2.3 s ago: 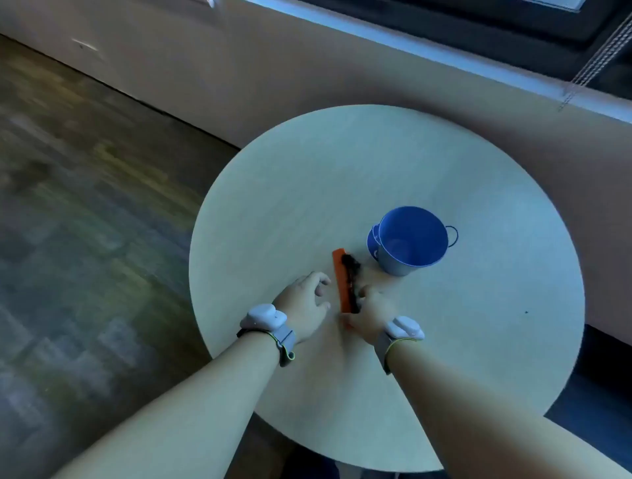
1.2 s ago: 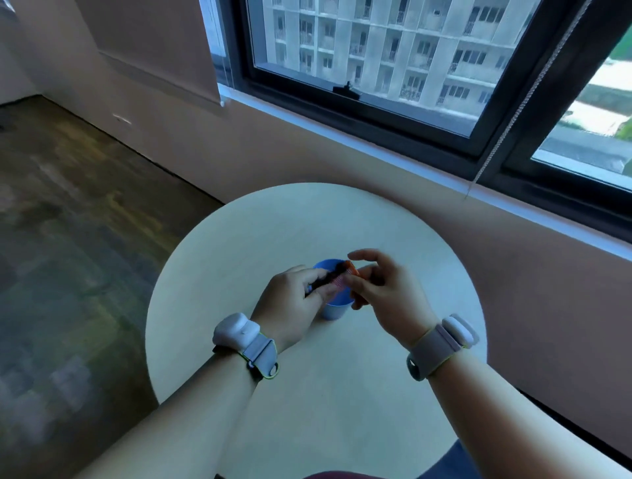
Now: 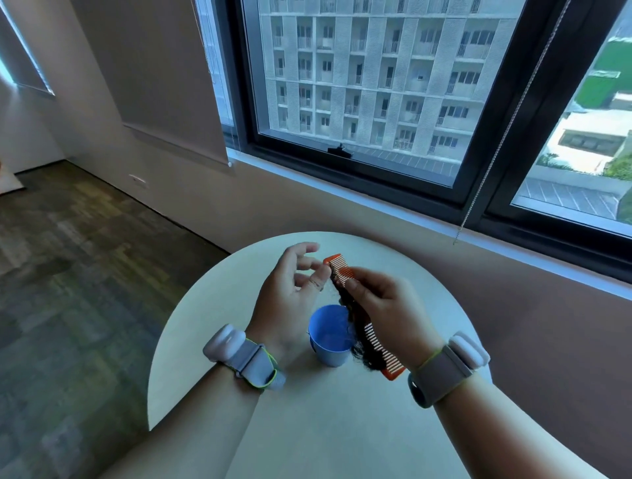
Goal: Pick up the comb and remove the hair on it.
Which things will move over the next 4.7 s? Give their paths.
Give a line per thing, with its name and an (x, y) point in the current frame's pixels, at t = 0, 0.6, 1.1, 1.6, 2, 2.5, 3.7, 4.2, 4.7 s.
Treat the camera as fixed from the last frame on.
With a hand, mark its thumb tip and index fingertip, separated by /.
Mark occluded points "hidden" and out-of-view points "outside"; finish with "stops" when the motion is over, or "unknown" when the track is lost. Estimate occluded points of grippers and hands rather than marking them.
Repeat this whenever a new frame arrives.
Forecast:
orange comb: (363, 316) (316, 275) (303, 263) (302, 265) (302, 258) (298, 260) (321, 278) (334, 315) (335, 297)
clump of dark hair: (357, 324) (322, 288) (318, 292) (321, 286) (322, 286) (330, 278) (334, 279) (331, 291) (331, 281)
left hand: (330, 266)/(322, 251) (291, 248)/(284, 249) (324, 273)/(323, 281) (326, 275)/(333, 280) (321, 262)/(325, 261) (324, 256)/(340, 262) (328, 302)/(350, 256) (351, 288)/(354, 269) (352, 285)/(355, 250)
right hand: (344, 280)/(333, 274) (328, 314)/(334, 294) (336, 307)/(337, 291) (353, 284)/(355, 284) (339, 288)/(329, 275) (361, 269)/(358, 263) (364, 267)/(362, 267) (353, 274)/(354, 269) (358, 270)/(349, 267)

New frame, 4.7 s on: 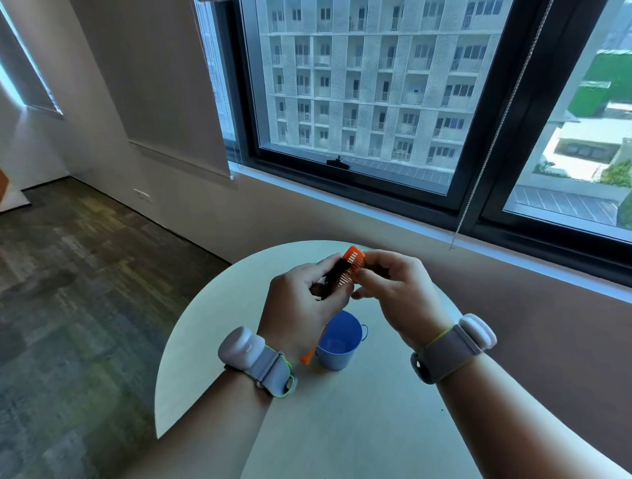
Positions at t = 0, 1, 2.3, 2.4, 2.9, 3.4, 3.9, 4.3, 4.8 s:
orange comb: (335, 294) (357, 288) (347, 275) (346, 275) (343, 276) (364, 300) (336, 276) (354, 302) (353, 314)
clump of dark hair: (331, 279) (346, 288) (342, 259) (339, 257) (335, 258) (347, 291) (333, 278) (337, 289) (331, 292)
left hand: (349, 283)/(352, 250) (345, 250)/(338, 247) (347, 258)/(339, 259) (345, 256)/(337, 257) (337, 257)/(328, 263) (318, 255)/(315, 257) (324, 259)/(322, 268) (320, 252)/(324, 258) (326, 258)/(318, 266)
right hand: (355, 269)/(347, 267) (339, 285)/(329, 260) (330, 269)/(334, 286) (330, 269)/(327, 281) (330, 268)/(333, 287) (337, 264)/(332, 273) (335, 271)/(332, 265) (342, 260)/(325, 260) (344, 272)/(327, 271)

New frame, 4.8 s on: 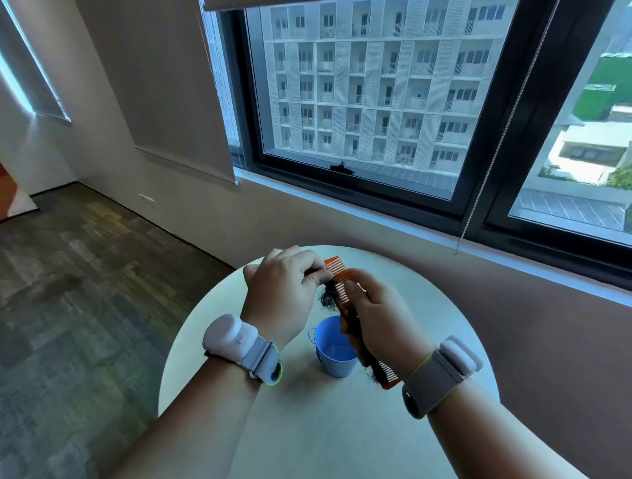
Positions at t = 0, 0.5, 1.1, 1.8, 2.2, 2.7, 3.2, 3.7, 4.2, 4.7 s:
orange comb: (358, 322) (359, 320) (367, 311) (360, 309) (371, 306) (377, 309) (370, 316) (370, 320) (369, 319) (376, 315)
clump of dark hair: (336, 299) (334, 298) (338, 265) (347, 289) (359, 282) (374, 271) (362, 272) (354, 282) (360, 287) (365, 274)
left hand: (331, 265)/(323, 273) (326, 262)/(310, 260) (329, 255)/(331, 259) (311, 234)/(314, 239) (330, 257)/(334, 258) (342, 278)/(345, 291) (342, 274)/(346, 269) (340, 268)/(345, 277) (351, 272)/(346, 281) (346, 272)/(341, 274)
right hand: (349, 279)/(331, 279) (344, 282)/(330, 290) (343, 268)/(338, 257) (353, 313)/(342, 313) (349, 294)/(352, 309) (362, 278)/(357, 260) (358, 273)/(355, 267) (342, 295)/(353, 270) (348, 291)/(338, 290) (349, 279)/(352, 264)

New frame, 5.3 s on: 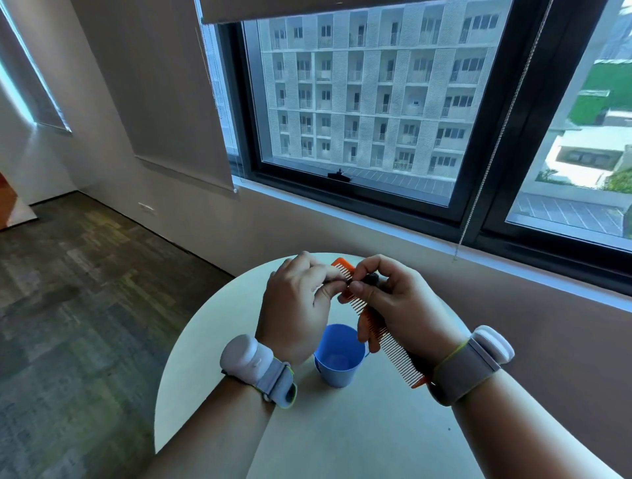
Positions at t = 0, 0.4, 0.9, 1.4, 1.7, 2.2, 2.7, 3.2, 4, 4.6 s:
orange comb: (377, 322) (381, 316) (381, 317) (372, 326) (373, 328) (376, 329) (371, 316) (375, 314) (370, 335) (360, 295)
clump of dark hair: (369, 281) (370, 275) (369, 285) (353, 282) (350, 282) (349, 280) (361, 273) (359, 280) (335, 304) (324, 290)
left hand: (339, 277)/(342, 276) (350, 283)/(348, 296) (356, 284)/(342, 288) (339, 271)/(339, 272) (338, 280)/(341, 278) (339, 265)/(340, 282) (344, 273)/(331, 282) (342, 271)/(342, 273) (335, 276)/(331, 285) (317, 272)/(304, 289)
right hand: (353, 283)/(357, 285) (363, 270)/(360, 256) (368, 267)/(354, 272) (343, 300)/(342, 299) (341, 297)/(339, 284) (340, 297)/(335, 280) (350, 284)/(345, 262) (341, 291)/(337, 260) (344, 301)/(334, 314) (354, 289)/(337, 291)

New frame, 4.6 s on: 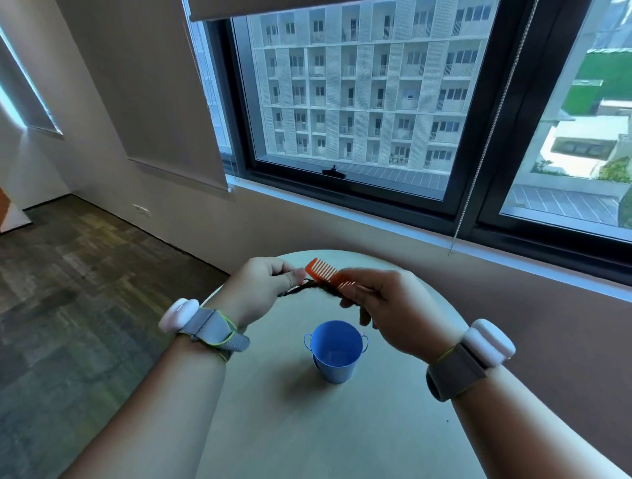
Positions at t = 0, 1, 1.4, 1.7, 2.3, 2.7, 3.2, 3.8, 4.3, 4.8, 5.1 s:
orange comb: (354, 291) (370, 281) (346, 281) (359, 286) (352, 285) (359, 299) (356, 296) (347, 305) (338, 311) (326, 309) (322, 304)
clump of dark hair: (318, 287) (342, 277) (332, 277) (338, 276) (351, 274) (355, 257) (349, 253) (346, 268) (342, 274) (335, 286) (351, 280)
left hand: (310, 269)/(298, 287) (338, 259)/(330, 266) (327, 267)/(330, 271) (346, 261)/(352, 266) (340, 264)/(340, 274) (336, 267)/(347, 264) (345, 271)/(340, 255) (338, 254)/(344, 250) (327, 247)/(334, 253) (345, 261)/(344, 254) (346, 294)/(343, 265)
right hand: (347, 285)/(330, 288) (357, 272)/(341, 265) (345, 282)/(329, 272) (350, 282)/(337, 273) (341, 277)/(341, 250) (350, 271)/(348, 267) (349, 274)/(345, 271) (354, 270)/(354, 271) (353, 269)/(361, 277) (339, 284)/(344, 287) (363, 270)/(378, 276)

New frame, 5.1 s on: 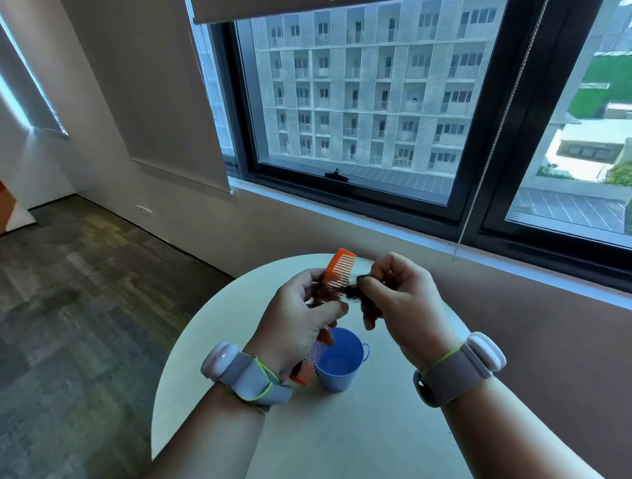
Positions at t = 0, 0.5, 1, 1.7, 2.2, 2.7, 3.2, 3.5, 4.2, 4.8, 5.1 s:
orange comb: (321, 316) (320, 309) (321, 309) (311, 306) (298, 309) (299, 307) (277, 349) (293, 365) (321, 325) (247, 335) (226, 329)
clump of dark hair: (352, 291) (359, 301) (367, 286) (368, 293) (357, 281) (360, 336) (300, 374) (306, 382) (353, 366) (284, 372) (289, 362)
left hand: (346, 306)/(343, 276) (342, 294)/(339, 283) (354, 286)/(341, 269) (338, 287)/(339, 278) (308, 280)/(316, 287) (309, 291)/(316, 300) (295, 328)/(294, 329) (314, 335)/(319, 342) (332, 302)/(336, 301) (256, 306)/(267, 307) (240, 298)/(244, 301)
right hand: (364, 281)/(379, 288) (365, 291)/(363, 274) (356, 288)/(351, 287) (362, 274)/(364, 283) (364, 284)/(364, 282) (341, 311)/(342, 321) (301, 377)/(305, 348) (315, 382)/(319, 343) (335, 328)/(337, 328) (275, 330)/(278, 331) (255, 322)/(264, 321)

